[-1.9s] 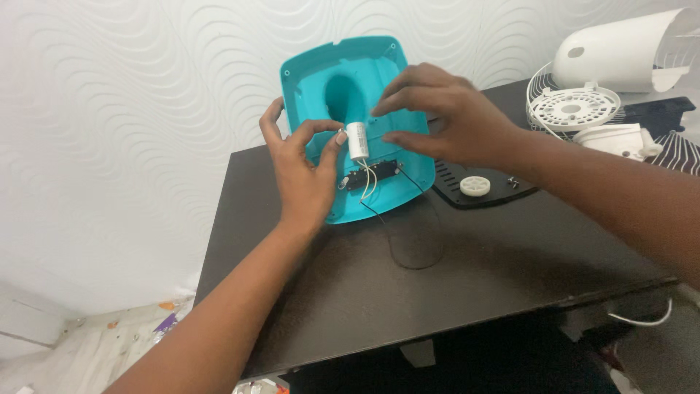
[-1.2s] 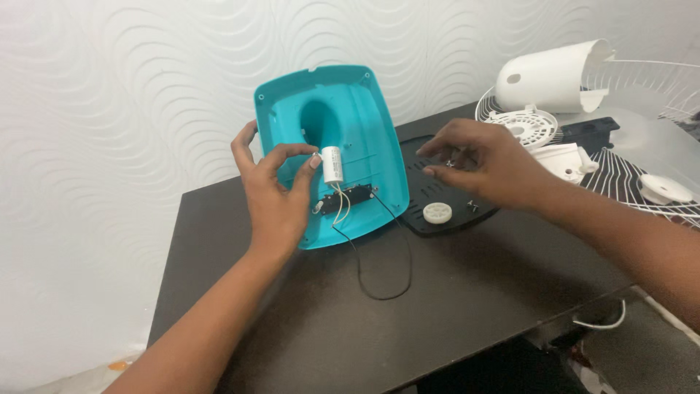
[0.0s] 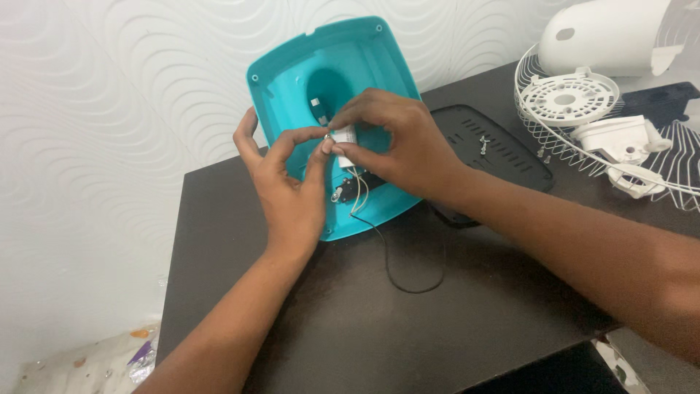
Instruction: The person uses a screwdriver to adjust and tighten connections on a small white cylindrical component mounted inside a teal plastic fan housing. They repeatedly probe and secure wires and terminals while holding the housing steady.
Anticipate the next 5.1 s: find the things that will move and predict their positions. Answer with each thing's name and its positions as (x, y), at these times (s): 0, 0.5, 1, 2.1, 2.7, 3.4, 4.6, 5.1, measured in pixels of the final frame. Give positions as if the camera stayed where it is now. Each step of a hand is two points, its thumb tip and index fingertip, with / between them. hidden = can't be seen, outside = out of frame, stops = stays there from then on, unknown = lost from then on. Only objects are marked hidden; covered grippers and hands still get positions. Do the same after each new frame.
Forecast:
right hand: (333, 151)/(334, 129) (338, 175)/(332, 127) (342, 173)/(333, 143) (346, 171)/(333, 140) (345, 166)/(331, 139) stops

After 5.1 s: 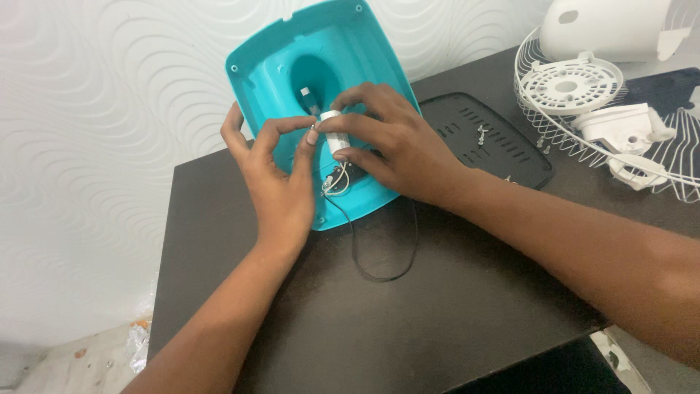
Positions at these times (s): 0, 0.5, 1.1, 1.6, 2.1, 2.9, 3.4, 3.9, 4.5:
teal plastic fan base housing: (327, 112) (325, 112) (326, 109) (332, 106) (336, 112) (324, 114) (323, 122) (322, 132) (326, 132)
white cylindrical capacitor: (336, 134) (334, 132) (331, 117) (336, 132) (337, 133) (330, 137) (326, 140) stops
yellow-handled screwdriver: hidden hidden (297, 242) (350, 303) (347, 311) (362, 71) (340, 84) (330, 92) (323, 90)
left hand: (313, 132)/(312, 128) (312, 132)/(310, 129) (306, 132)/(309, 126) (316, 131)/(314, 126) (316, 130)/(313, 123) (308, 128)/(304, 120) (305, 135)/(300, 129) (303, 144)/(300, 137) (306, 145)/(300, 139)
right hand: (335, 161)/(324, 132) (336, 160)/(324, 129) (335, 236)/(290, 196) (319, 266)/(292, 257) (364, 326)/(346, 307) (359, 123)/(337, 111) (329, 178)/(324, 116) (330, 175)/(321, 117) (333, 172)/(320, 116)

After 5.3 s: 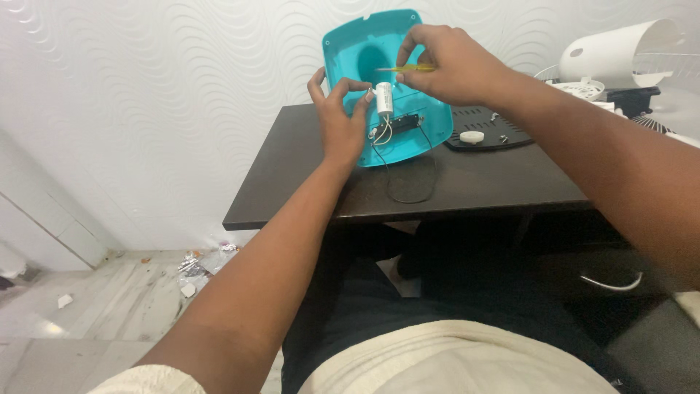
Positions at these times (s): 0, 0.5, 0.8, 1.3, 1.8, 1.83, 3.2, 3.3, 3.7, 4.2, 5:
yellow-handled screwdriver: (413, 69) (406, 75) (398, 73) (390, 72) (393, 71) (391, 72) (396, 70) (388, 75) stops
right hand: (404, 81)/(411, 64) (394, 87)/(399, 73) (390, 85)/(389, 74) (384, 81)/(384, 72) (385, 81)/(389, 71) (386, 82)/(388, 71) (389, 77)/(404, 68) (392, 76)/(412, 74) (387, 74)/(414, 71) (385, 77)/(409, 68) (388, 85)/(390, 63)

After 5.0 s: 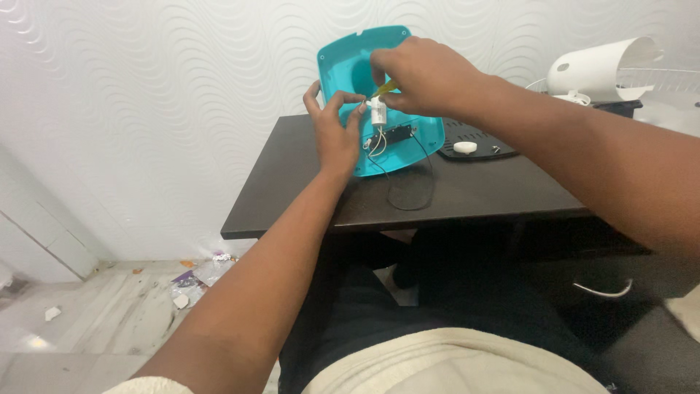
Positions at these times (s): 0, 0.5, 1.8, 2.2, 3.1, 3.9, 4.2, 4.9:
yellow-handled screwdriver: (386, 88) (384, 90) (386, 91) (382, 93) (383, 94) (382, 94) (421, 119) (440, 96)
thin black wire loop: (409, 209) (409, 209) (409, 209) (409, 209) (409, 209) (409, 209) (409, 209) (435, 180)
right hand: (384, 100)/(386, 79) (384, 107)/(384, 84) (386, 105)/(388, 84) (381, 96)/(412, 94) (380, 100)/(398, 94) (384, 95)/(414, 93) (409, 139)/(438, 128) (421, 118)/(426, 126)

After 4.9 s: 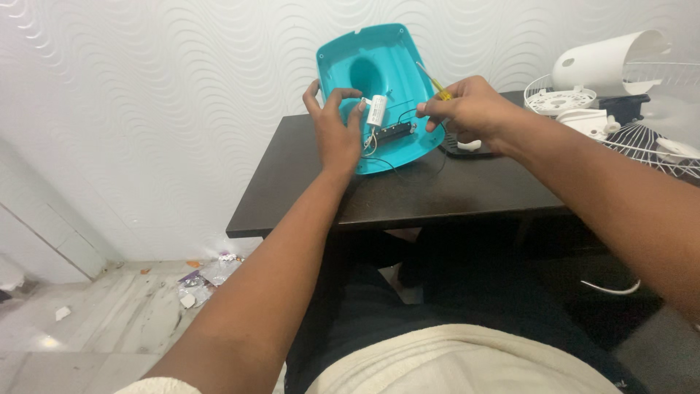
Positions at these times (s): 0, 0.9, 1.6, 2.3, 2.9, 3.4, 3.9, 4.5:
yellow-handled screwdriver: (440, 90) (408, 135) (406, 74) (388, 44) (375, 21) (381, 55) (387, 116) (393, 98)
thin black wire loop: (435, 175) (405, 200) (390, 74) (394, 26) (401, 51) (408, 94) (411, 112) (411, 112)
left hand: (362, 104)/(358, 98) (364, 105)/(358, 96) (340, 108)/(353, 88) (359, 123)/(357, 97) (347, 117)/(357, 81) (342, 89)/(348, 77) (349, 109)/(343, 83) (381, 121)/(357, 86)
right hand: (421, 113)/(426, 120) (390, 150)/(407, 145) (405, 81)/(406, 65) (379, 21)/(403, 29) (373, 44)/(381, 38) (382, 78)/(398, 46) (374, 122)/(385, 101) (386, 111)/(386, 108)

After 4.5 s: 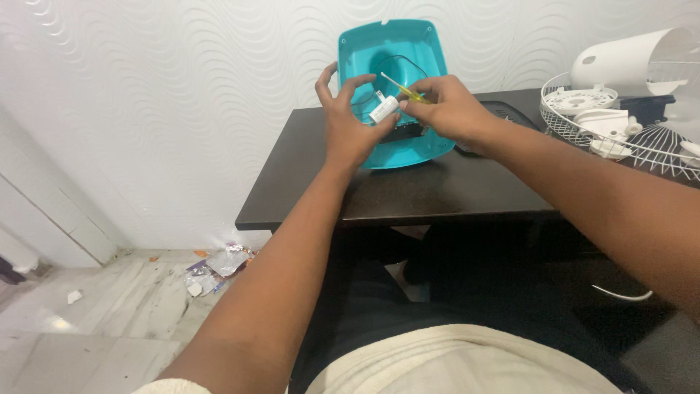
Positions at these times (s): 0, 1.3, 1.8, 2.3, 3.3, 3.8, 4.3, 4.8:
yellow-handled screwdriver: (409, 93) (412, 75) (387, 79) (392, 80) (392, 79) (382, 83) (385, 86) (382, 90)
left hand: (396, 117)/(373, 79) (393, 118)/(372, 93) stops
right hand: (401, 106)/(401, 103) (396, 87)/(405, 78) (391, 88)/(409, 75) (396, 84)/(414, 75) (396, 90)/(391, 70) (397, 87)/(404, 77) (397, 93)/(413, 86) (407, 84)/(410, 80)

